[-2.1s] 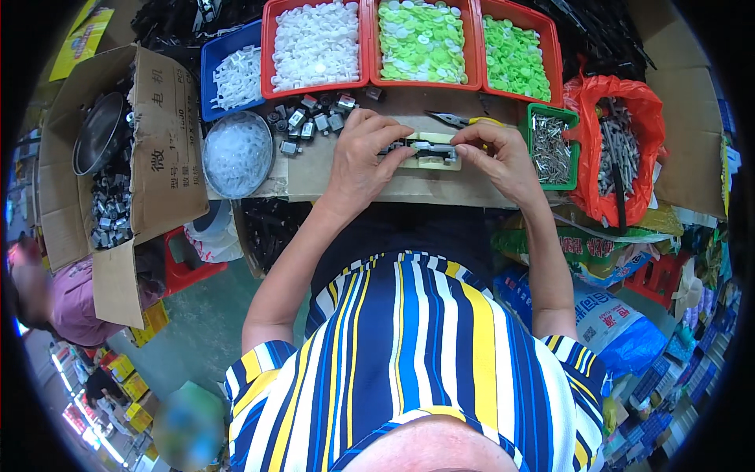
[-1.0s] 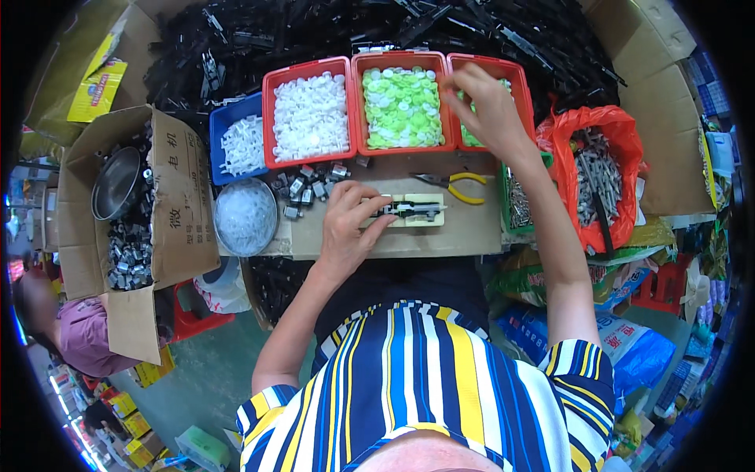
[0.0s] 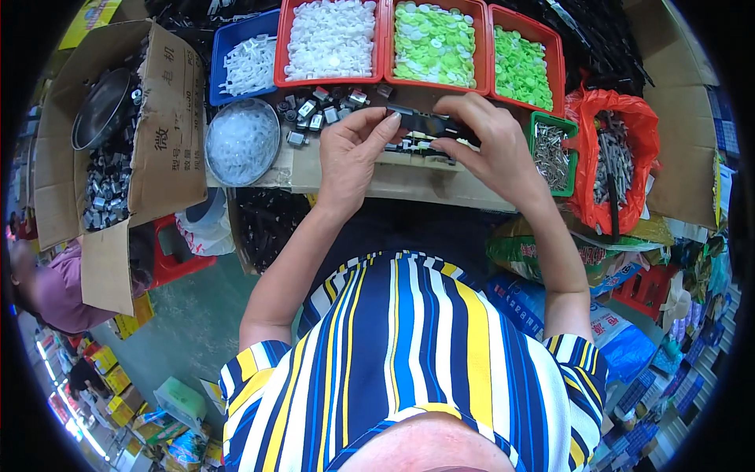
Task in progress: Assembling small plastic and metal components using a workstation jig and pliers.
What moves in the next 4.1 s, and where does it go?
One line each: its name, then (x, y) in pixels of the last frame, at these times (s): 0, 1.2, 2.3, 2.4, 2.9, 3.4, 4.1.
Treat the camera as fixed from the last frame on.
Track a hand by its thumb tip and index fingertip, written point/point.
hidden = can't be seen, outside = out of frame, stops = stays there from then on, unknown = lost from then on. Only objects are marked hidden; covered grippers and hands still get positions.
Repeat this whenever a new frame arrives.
small hammer with yellow-green head: (611, 189) (611, 189) (494, 178) (515, 184) (493, 183) (479, 188) (441, 166)
black plastic housing cover: (425, 123) (481, 159) (443, 189) stops
left hand: (391, 115)/(397, 111) (429, 184)/(420, 124) (436, 191)/(430, 127) (434, 190)/(425, 127) (437, 184)/(427, 119) (437, 200)/(428, 154) (433, 201)/(428, 161)
right hand: (439, 141)/(439, 109) (581, 136)/(593, 124) (492, 186)/(491, 168) (504, 185)/(505, 159) (489, 188)/(488, 155) (473, 193)/(476, 166) (440, 174)/(436, 146)

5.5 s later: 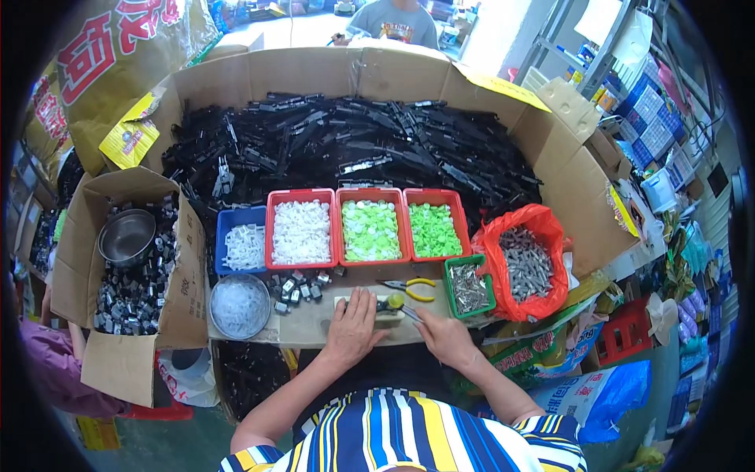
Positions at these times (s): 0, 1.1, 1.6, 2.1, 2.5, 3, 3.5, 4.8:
yellow-handled pliers: (408, 287) (408, 287) (408, 287) (408, 287) (406, 285) (409, 284) (404, 292) (407, 310)
small hammer with yellow-green head: (423, 321) (473, 300) (528, 272) (532, 286) stops
black plastic gearbox housing: (379, 306) (379, 306) (390, 301) (383, 287) (361, 296) (372, 293) (361, 283) (346, 290)
black plastic housing cover: (380, 304) (380, 304) (394, 299) (390, 284) (366, 294) (378, 289) (360, 283) (346, 289)
left hand: (384, 332)/(372, 297) (383, 331)/(376, 298) (368, 313)/(376, 295) (366, 309)/(355, 289) (359, 314)/(347, 287) (367, 311)/(361, 294) (395, 288)/(385, 276) (379, 308)/(370, 320)
right hand: (418, 327)/(418, 311) (465, 299)/(466, 291) (528, 272)/(534, 264) (453, 299)/(453, 288) (422, 299)/(418, 287) (419, 287)/(415, 283) (406, 296)/(400, 293) (415, 316)/(415, 314)

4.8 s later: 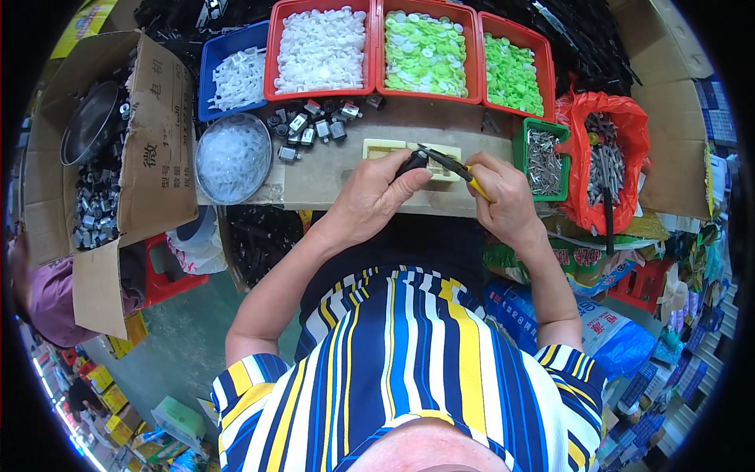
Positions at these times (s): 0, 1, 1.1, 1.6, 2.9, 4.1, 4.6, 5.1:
yellow-handled pliers: (465, 175) (457, 177) (454, 178) (470, 150) (465, 142) stops
black plastic gearbox housing: (407, 168) (403, 175) (401, 175) (337, 204) hidden hidden hidden hidden
black plastic housing cover: (407, 168) (403, 175) (401, 175) (337, 204) hidden hidden hidden hidden
black plastic housing half: hidden hidden hidden hidden outside (412, 159) (398, 155) (403, 156)
small silver motor: hidden hidden hidden hidden hidden (331, 139) (334, 137) (350, 138)
left hand: (430, 169)/(412, 181) (422, 180)/(410, 190) (427, 188)/(409, 186) (355, 212)/(337, 205) (355, 152)/(347, 128) (331, 150)/(329, 130) (329, 142)/(331, 126) (343, 144)/(344, 126)
right hand: (472, 185)/(474, 182) (473, 197)/(460, 176) (470, 198)/(458, 179) (477, 171)/(473, 152) outside (411, 178)/(423, 164) (432, 174)/(430, 167) (435, 175)/(430, 167)

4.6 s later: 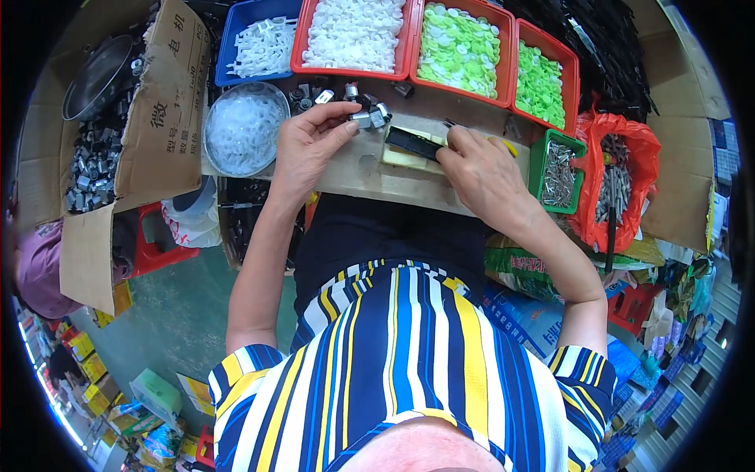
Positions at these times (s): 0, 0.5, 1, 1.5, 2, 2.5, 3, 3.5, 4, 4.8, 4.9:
black plastic housing half: (422, 146) (428, 149) (431, 149) (433, 150) stops
small silver motor: (361, 119) (382, 123) (420, 140) (407, 142) (411, 145) stops
small white plastic gear: hidden hidden hidden hidden hidden hidden hidden (395, 31) (433, 120) (447, 157) (445, 157)
thin metal axle pin: hidden hidden hidden hidden hidden hidden hidden (554, 162) (486, 144) (455, 159) (451, 159)
left hand: (354, 124)/(357, 108) (369, 127)/(372, 109) (403, 141)/(405, 120) (403, 140)/(399, 134) (404, 136)/(396, 136) (402, 96)/(391, 92) (391, 26)/(383, 18) (398, 33)/(386, 28) (423, 112)/(430, 110) (442, 155)/(435, 150) (438, 157)/(432, 148)
right hand: (454, 170)/(452, 164) (456, 172)/(451, 163) (416, 157)/(418, 131) (409, 153)/(413, 138) (439, 161)/(446, 137) (559, 179)/(563, 172) (556, 172)/(560, 166) (556, 166)/(558, 163) (497, 153)/(501, 145) (465, 161)/(467, 155) (459, 163)/(463, 154)

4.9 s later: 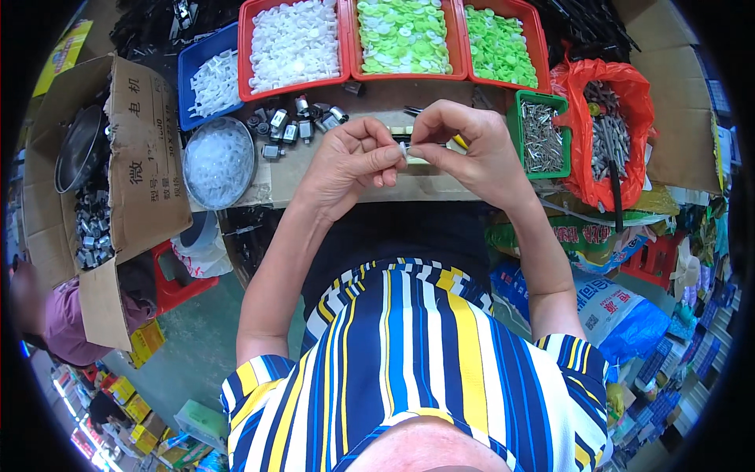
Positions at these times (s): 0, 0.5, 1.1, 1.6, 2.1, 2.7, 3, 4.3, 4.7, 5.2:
small white plastic gear: (402, 147) (405, 158) (393, 145) (383, 143) (381, 145) hidden hidden hidden hidden hidden
thin metal axle pin: (408, 149) (408, 160) (395, 146) (384, 143) (382, 144) hidden hidden hidden hidden hidden
small green plastic gear: hidden hidden hidden hidden hidden hidden hidden (430, 71) (437, 87) (437, 86)
thin metal axle pin: hidden hidden hidden hidden hidden hidden hidden (474, 77) (445, 85) (444, 89)
left hand: (394, 149)/(388, 142) (404, 166)/(406, 146) (383, 162)/(374, 138) (386, 174)/(384, 151) (381, 169)/(381, 153) (383, 160)/(379, 148) (388, 100)/(384, 90) (424, 70)/(426, 67) (438, 91)/(436, 82) (438, 95)/(437, 82)
right hand: (418, 150)/(419, 140) (413, 164)/(410, 152) (405, 145)/(407, 139) (397, 144)/(399, 139) (395, 145)/(394, 137) (545, 122)/(546, 115) (531, 145)/(535, 142) (480, 82)/(479, 74) (447, 89)/(449, 81) (447, 98)/(453, 84)

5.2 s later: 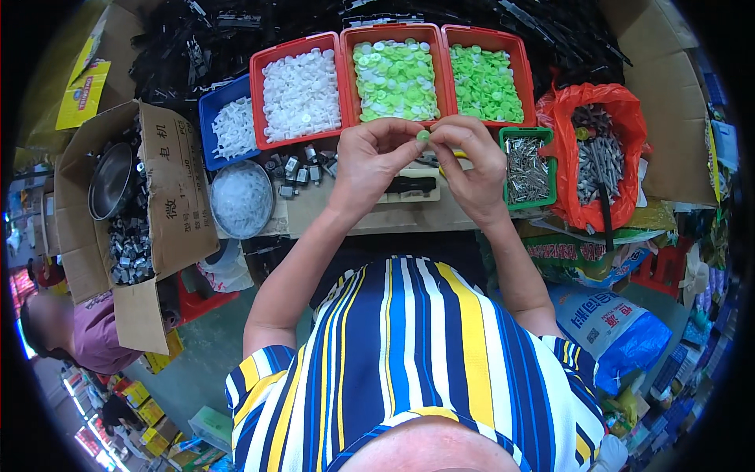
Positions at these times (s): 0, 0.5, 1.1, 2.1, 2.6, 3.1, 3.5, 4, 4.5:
small green plastic gear: (422, 137) (413, 162) (390, 184) (387, 185) hidden hidden hidden hidden hidden
thin metal axle pin: (428, 139) (415, 163) (391, 185) (388, 185) hidden hidden hidden hidden hidden
small green plastic gear: hidden hidden hidden hidden hidden hidden hidden (474, 106) (445, 147)
thin metal axle pin: hidden hidden hidden hidden hidden hidden hidden (521, 152) (456, 147)
left hand: (424, 145)/(424, 132) (404, 169)/(406, 155) (386, 201)/(381, 184) (383, 211)/(388, 193) (387, 209)/(388, 193) (473, 118)/(470, 110) (488, 97)/(488, 93) (468, 105)/(473, 104) (435, 140)/(445, 138)
right hand: (432, 147)/(435, 136) (421, 166)/(423, 156) (402, 187)/(405, 180) (397, 189)/(397, 180) (502, 160)/(504, 150) (520, 164)/(524, 161) (518, 161)/(523, 158) (522, 157)/(523, 152) (460, 150)/(459, 141)

